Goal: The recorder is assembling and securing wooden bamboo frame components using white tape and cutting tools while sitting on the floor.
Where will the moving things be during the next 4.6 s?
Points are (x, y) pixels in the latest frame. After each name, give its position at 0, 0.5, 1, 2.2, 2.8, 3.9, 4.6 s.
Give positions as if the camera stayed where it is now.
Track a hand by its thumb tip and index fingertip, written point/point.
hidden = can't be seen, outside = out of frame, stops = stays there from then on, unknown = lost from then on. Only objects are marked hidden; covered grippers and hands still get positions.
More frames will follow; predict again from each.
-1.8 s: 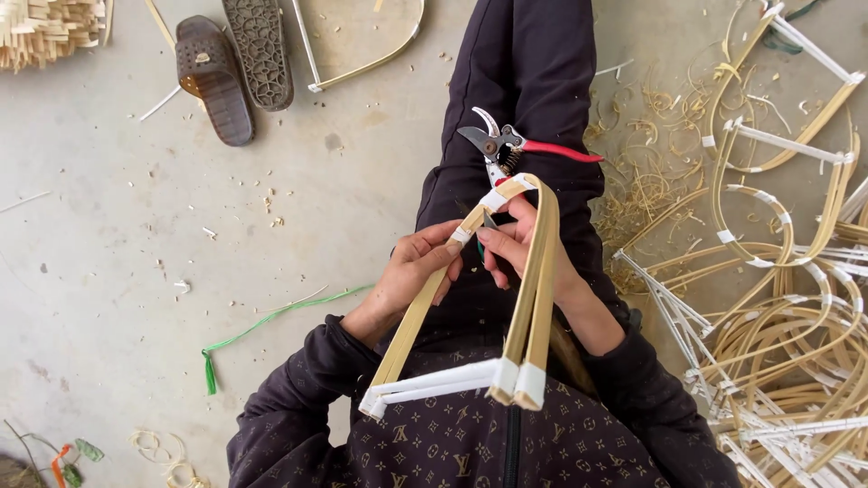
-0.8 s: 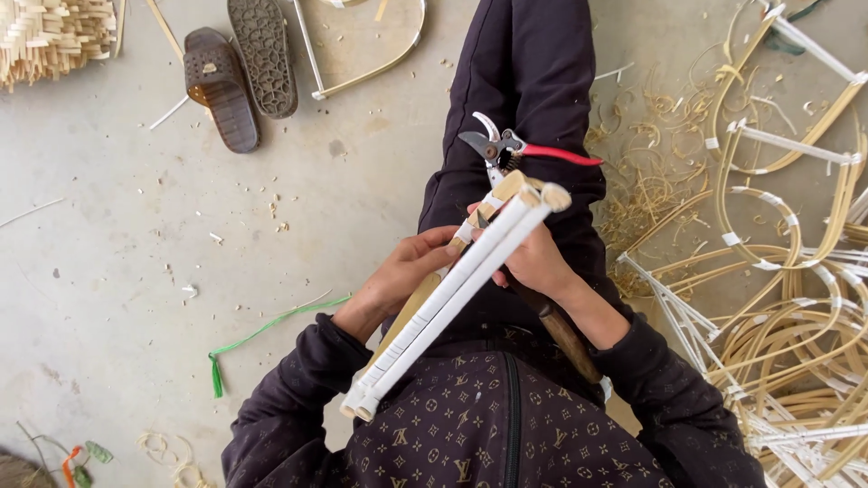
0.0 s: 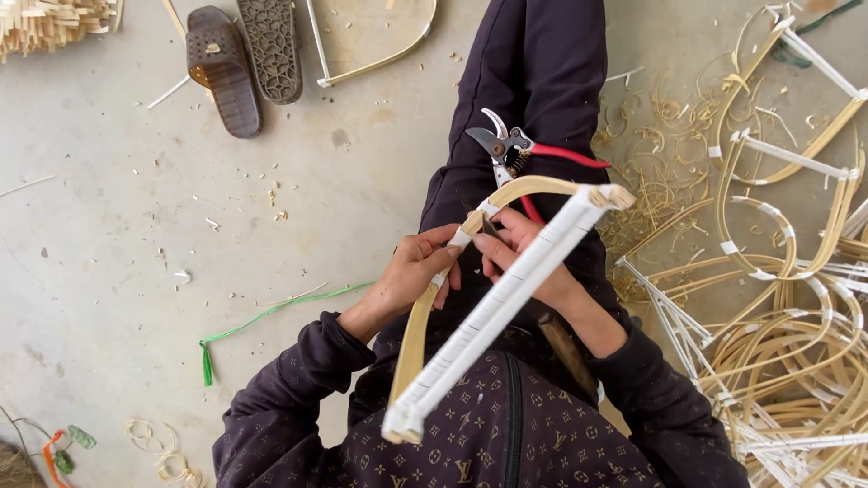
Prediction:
U-shaped bamboo frame with white taped crossbar: (481, 278) (483, 281) (475, 265) (480, 265) (493, 263) (507, 254) (524, 266)
right hand: (477, 239)/(469, 221) (464, 254)/(463, 213) (462, 244)/(464, 215) (474, 245)/(472, 221) (472, 238)/(466, 221) (483, 229)/(478, 212) (467, 249)/(476, 195)

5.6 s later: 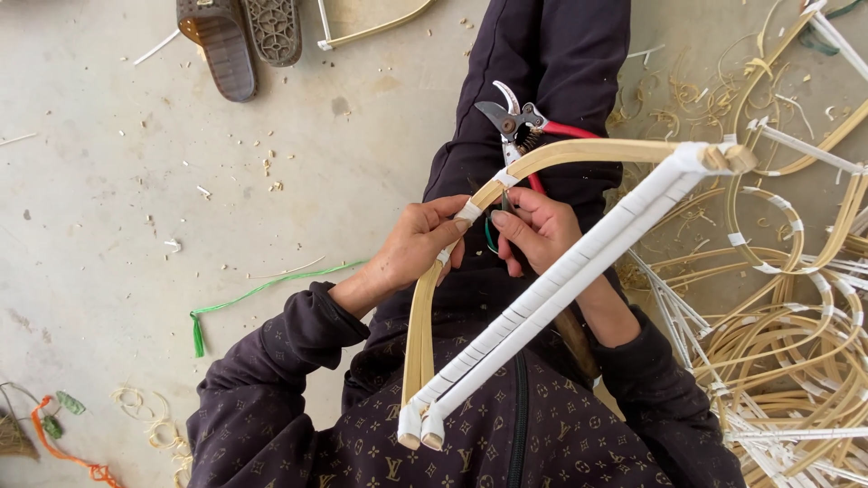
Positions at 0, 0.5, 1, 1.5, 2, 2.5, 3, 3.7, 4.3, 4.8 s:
U-shaped bamboo frame with white taped crossbar: (536, 255) (520, 221) (555, 204) (495, 114) (580, 182) (529, 143) (594, 240) (501, 314) (639, 329) (571, 331)
wooden-handled knife: (563, 314) (559, 313) (563, 300) (594, 326) (567, 283) (565, 336) (506, 304) (521, 281) (509, 319) (568, 298)
left hand: (464, 221)/(480, 202) (459, 225)/(475, 211) (468, 212)/(487, 199) (422, 82)/(427, 62) (500, 198)/(482, 137) (463, 194)/(486, 178) (468, 222)/(495, 221) (411, 272)/(430, 284) (483, 230)/(507, 228) (438, 246)/(460, 250)
right hand: (496, 218)/(487, 209) (495, 234)/(512, 165) (498, 208)/(490, 185) (586, 223)/(577, 182) (544, 176)/(531, 166) (514, 238)/(499, 201) (481, 284)/(485, 252) (514, 270)/(514, 257) (488, 291)/(486, 254) (554, 258)/(562, 219)

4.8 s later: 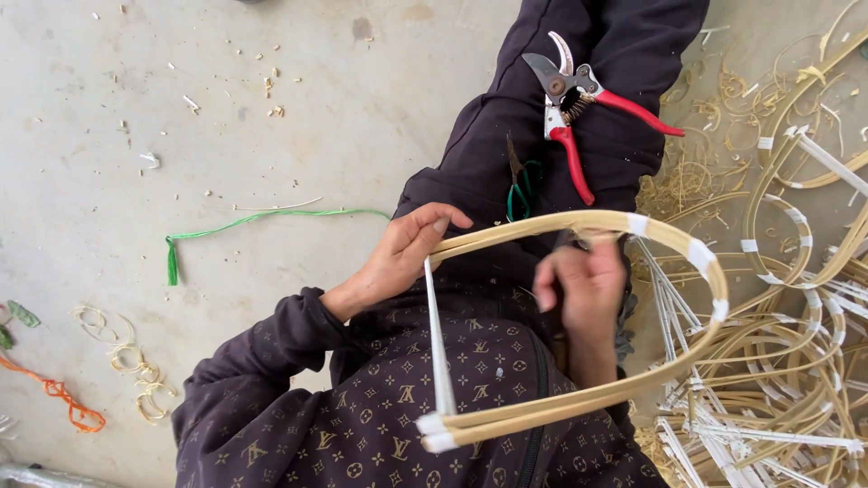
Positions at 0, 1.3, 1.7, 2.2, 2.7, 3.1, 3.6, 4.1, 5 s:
U-shaped bamboo frame with white taped crossbar: (570, 325) (597, 341) (543, 356) (557, 346) (513, 363) (535, 360) (531, 356) (515, 351) (465, 359)
wooden-handled knife: (570, 291) (520, 282) (518, 280) (494, 290) (516, 292) (496, 292) (497, 293) (514, 283) (484, 292)
left hand: (443, 221)/(465, 227) (480, 234)/(505, 229) (446, 260)/(471, 263) (457, 260)/(477, 271) (422, 279)/(440, 288) (443, 270)/(463, 275) (437, 274)/(455, 279) (423, 276)/(444, 286) (447, 292)/(471, 285)
right hand: (563, 249)/(576, 210) (514, 271)/(520, 227) (515, 275)/(511, 259) (490, 285)/(492, 255) (510, 282)/(504, 290) (495, 286)/(488, 263) (494, 280)/(487, 262) (511, 271)/(498, 281) (484, 290)/(476, 281)

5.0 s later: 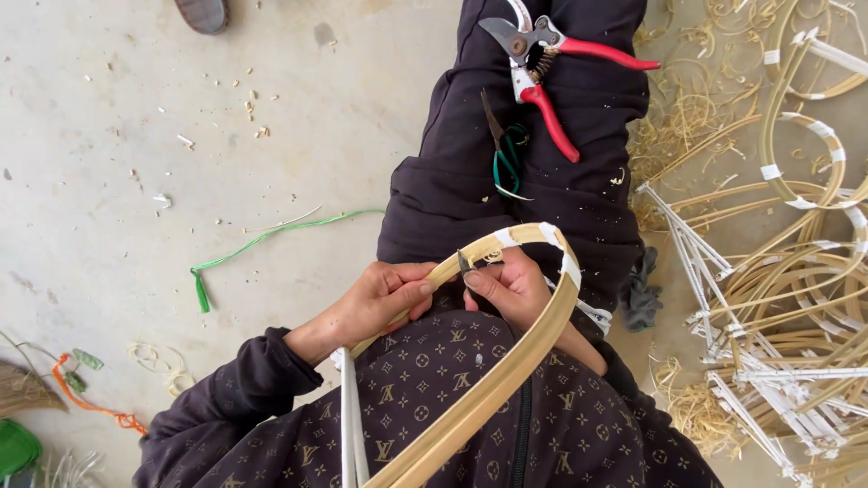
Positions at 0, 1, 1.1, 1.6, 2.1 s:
U-shaped bamboo frame with white taped crossbar: (458, 350) (492, 363) (486, 365) (464, 371) (470, 365)
wooden-handled knife: (472, 278) (488, 271) stops
left hand: (429, 285)/(456, 273) (429, 291)/(450, 298) (423, 299)/(449, 292) (403, 302)/(431, 280) (410, 300)/(436, 282)
right hand: (471, 276)/(463, 267) (488, 275)/(489, 241) (493, 275)/(490, 252) (487, 276)/(480, 283) (488, 267)/(479, 265)

